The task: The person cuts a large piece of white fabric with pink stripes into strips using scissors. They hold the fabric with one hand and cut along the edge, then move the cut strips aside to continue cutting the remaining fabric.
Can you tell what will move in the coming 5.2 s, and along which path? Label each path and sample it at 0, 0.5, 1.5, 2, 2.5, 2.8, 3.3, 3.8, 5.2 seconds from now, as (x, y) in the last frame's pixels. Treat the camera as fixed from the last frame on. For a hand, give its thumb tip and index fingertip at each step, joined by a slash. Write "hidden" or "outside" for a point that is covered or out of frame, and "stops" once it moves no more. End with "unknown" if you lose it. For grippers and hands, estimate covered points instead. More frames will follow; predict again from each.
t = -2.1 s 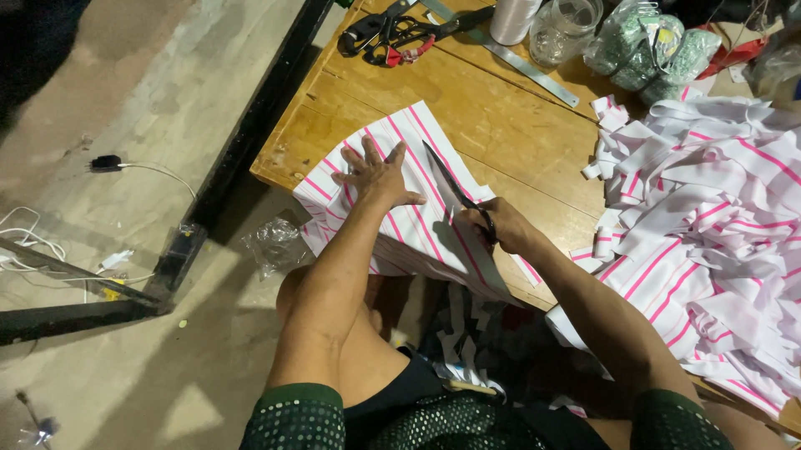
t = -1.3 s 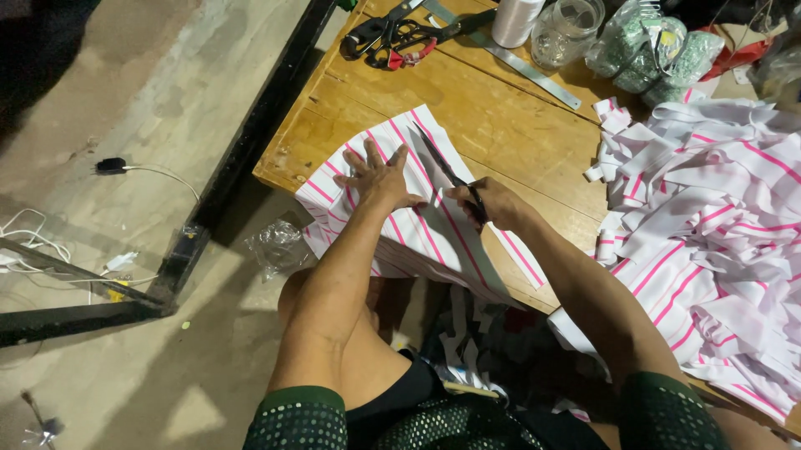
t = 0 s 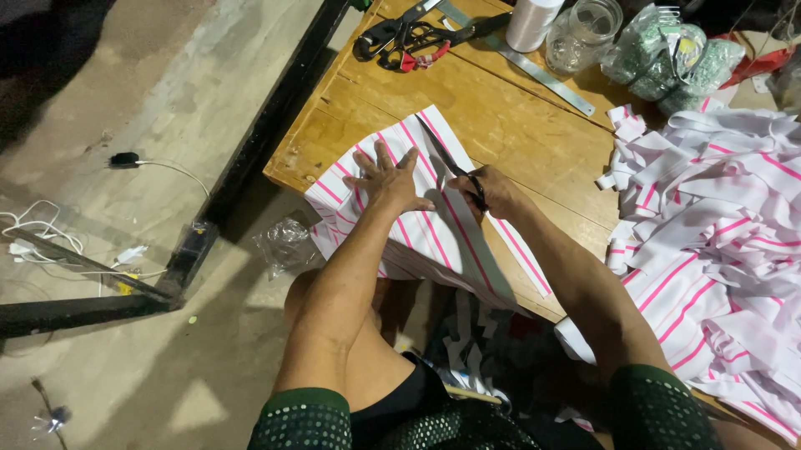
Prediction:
black tailor's scissors: (457, 170) (453, 161) (561, 193) (563, 199) (563, 199) (563, 199) (563, 199) (563, 199) (596, 266)
large white fabric with pink stripes: (402, 211) (401, 212) (400, 211) (402, 208) (426, 224) (427, 228) (438, 208) (426, 195) (411, 188)
white fabric strip with a pink stripe: hidden (490, 205) (490, 205) (481, 196) (616, 196) (759, 181) hidden hidden hidden
left hand: (431, 206)/(412, 150) (430, 207)/(413, 151) (433, 205)/(414, 150) (433, 204)/(413, 150) (438, 181)/(435, 166) (442, 180)/(443, 162) (405, 117)/(407, 121) (439, 200)/(404, 173) (490, 247)/(447, 202)
right hand: (449, 181)/(462, 194) (448, 176)/(461, 187) (570, 230)/(573, 226) (490, 218)/(489, 215) (657, 187)/(659, 180) (791, 159)/outside (471, 238)/(487, 212) (489, 202)/(511, 174) (600, 281)/(595, 293)

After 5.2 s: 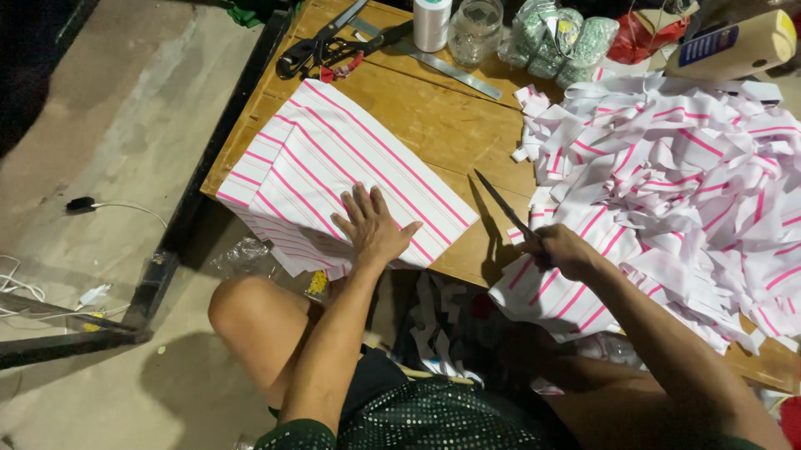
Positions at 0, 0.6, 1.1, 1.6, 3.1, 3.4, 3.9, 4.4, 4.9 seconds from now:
black tailor's scissors: (524, 231) (514, 278) (516, 271) (504, 266) (486, 256) (485, 257) (474, 248) (465, 238) (462, 234)
left hand: (417, 225)/(374, 191) (433, 242)/(394, 197) (436, 245)/(395, 199) (434, 246)/(393, 199) (441, 258)/(400, 208) (443, 264)/(408, 211) (447, 267)/(422, 219) (442, 267)/(425, 220) (382, 189)/(368, 178)
right hand: (529, 245)/(528, 257) (523, 297)/(541, 311) (524, 289)/(541, 305) (507, 285)/(524, 297) (483, 276)/(501, 286) (483, 278)/(501, 290) (469, 263)/(488, 277) (456, 259)/(478, 267) (462, 253)/(478, 263)

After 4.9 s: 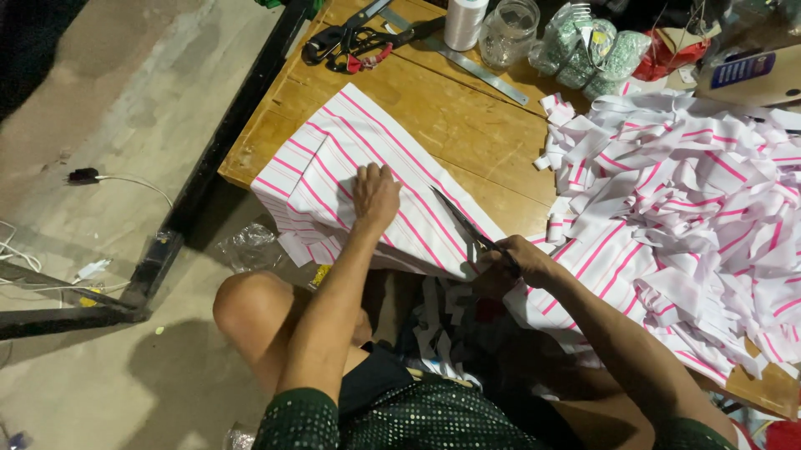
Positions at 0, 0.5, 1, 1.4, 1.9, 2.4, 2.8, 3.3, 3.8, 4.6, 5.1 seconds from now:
black tailor's scissors: (481, 238) (491, 258) (484, 255) (485, 261) (472, 249) (465, 240) (458, 229) (448, 218) (438, 208) (426, 196) (416, 184)
large white fabric with pink stripes: (362, 188) (371, 201) (372, 207) stops
left hand: (402, 185)/(388, 173) (410, 197)/(379, 157) (410, 203)/(378, 162) (407, 205)/(377, 165) (408, 207)/(378, 166) (413, 214)/(382, 170) (415, 219)/(385, 174) (417, 222)/(387, 177) (418, 221)/(386, 178) (414, 225)/(386, 181) (410, 226)/(386, 180)
right hand: (479, 256)/(494, 267) (495, 280)/(511, 292) (483, 279)/(496, 286) (490, 283)/(502, 293) (476, 268)/(490, 281) (465, 260)/(481, 270) (456, 248)/(462, 258) (445, 239)/(462, 251) (437, 225)/(451, 235) (428, 214)/(441, 224) (418, 202)/(435, 212)

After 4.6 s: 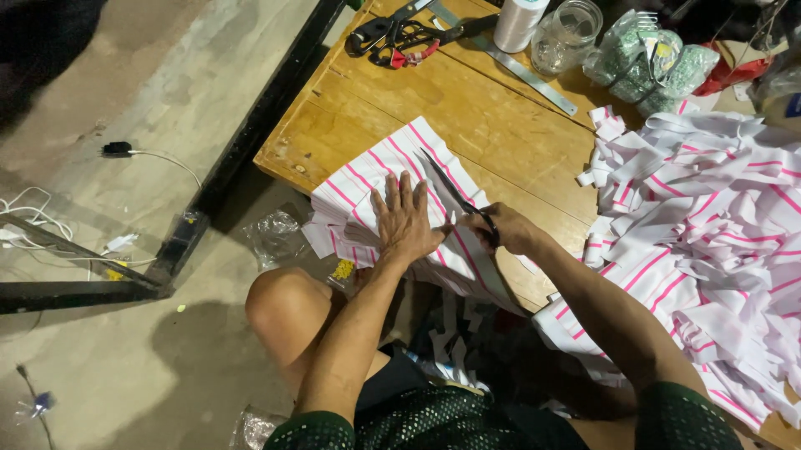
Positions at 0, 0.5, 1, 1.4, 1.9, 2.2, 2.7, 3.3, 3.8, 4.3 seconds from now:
black tailor's scissors: (464, 205) (455, 191) (450, 182) (446, 178) (455, 156) (539, 189) (555, 196) stops
large white fabric with pink stripes: (407, 215) (404, 215) (402, 214) (402, 214) (402, 217) (401, 222) (401, 223) (398, 208) (421, 202) (422, 206)
white fabric strip with a pink stripe: hidden hidden hidden (472, 198) (472, 198) (472, 198) (472, 198) (469, 189) (635, 153) hidden
left hand: (446, 232)/(421, 183) (442, 233)/(421, 183) (447, 231)/(421, 182) (449, 230)/(421, 182) (445, 229)/(420, 185) (448, 226)/(421, 182) (453, 224)/(428, 183) (469, 192)/(474, 169) (664, 120)/(675, 120) (548, 147)/(549, 140)
right hand: (461, 222)/(474, 233) (453, 209)/(469, 220) (449, 198)/(462, 210) (445, 196)/(458, 207) (445, 176)/(461, 186) (548, 217)/(548, 212) (556, 221)/(556, 209) (454, 247)/(456, 237) (464, 249)/(464, 237) (462, 238)/(473, 212)

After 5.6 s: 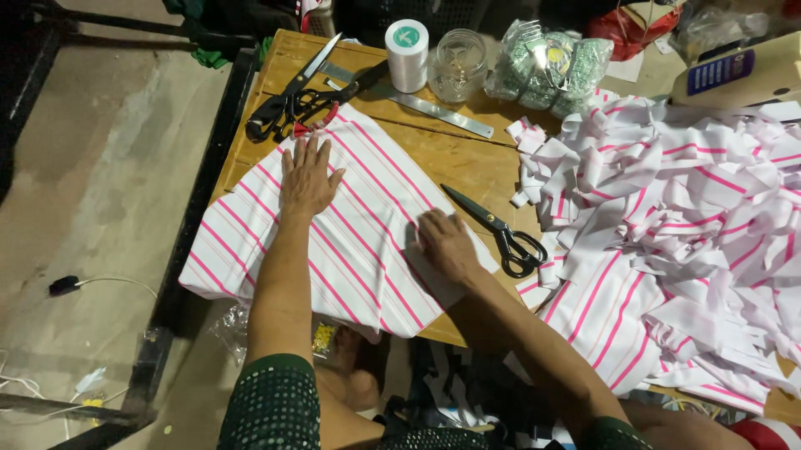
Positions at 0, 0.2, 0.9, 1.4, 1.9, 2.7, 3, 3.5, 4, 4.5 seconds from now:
black tailor's scissors: (497, 228) (497, 225) (520, 276) (569, 377) (550, 362) (538, 351) (536, 354) (523, 348) (522, 347) (508, 330)
large white fabric with pink stripes: (335, 228) (333, 226) (343, 246) (338, 240) (333, 242) (331, 238) (331, 238) (330, 241) stops
left hand: (344, 167)/(329, 142) (334, 177)/(324, 168) (484, 306)/(449, 258) (473, 306)/(441, 260) (475, 308)/(439, 261) (475, 310)/(439, 261) (474, 313)/(439, 263) stops
right hand: (413, 245)/(416, 216) (506, 250)/(511, 233) (534, 294)/(521, 293) (565, 391)/(580, 404) (546, 374)/(562, 385) (536, 362)/(552, 372) (535, 370)/(548, 377) (519, 355)/(538, 364) (522, 356)/(533, 365) (507, 335)/(522, 346)

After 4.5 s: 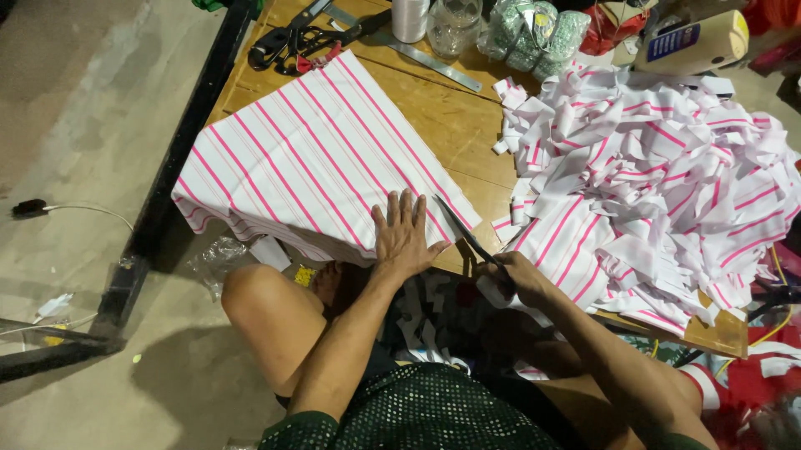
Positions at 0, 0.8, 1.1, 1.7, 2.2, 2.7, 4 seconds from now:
black tailor's scissors: (479, 250) (471, 240) (462, 223) (451, 212) (446, 206) (441, 197) (417, 169)
left hand: (450, 244)/(422, 197) (452, 246)/(427, 199) (448, 248)/(428, 199) (439, 252)/(428, 202) (442, 253)/(428, 205) (447, 251)/(429, 206) (441, 250)/(425, 220)
right hand: (477, 265)/(489, 277) (466, 255)/(479, 268) (453, 239)/(466, 253) (446, 229)/(461, 240) (443, 222)/(456, 232) (439, 214)/(451, 225) (415, 183)/(426, 193)

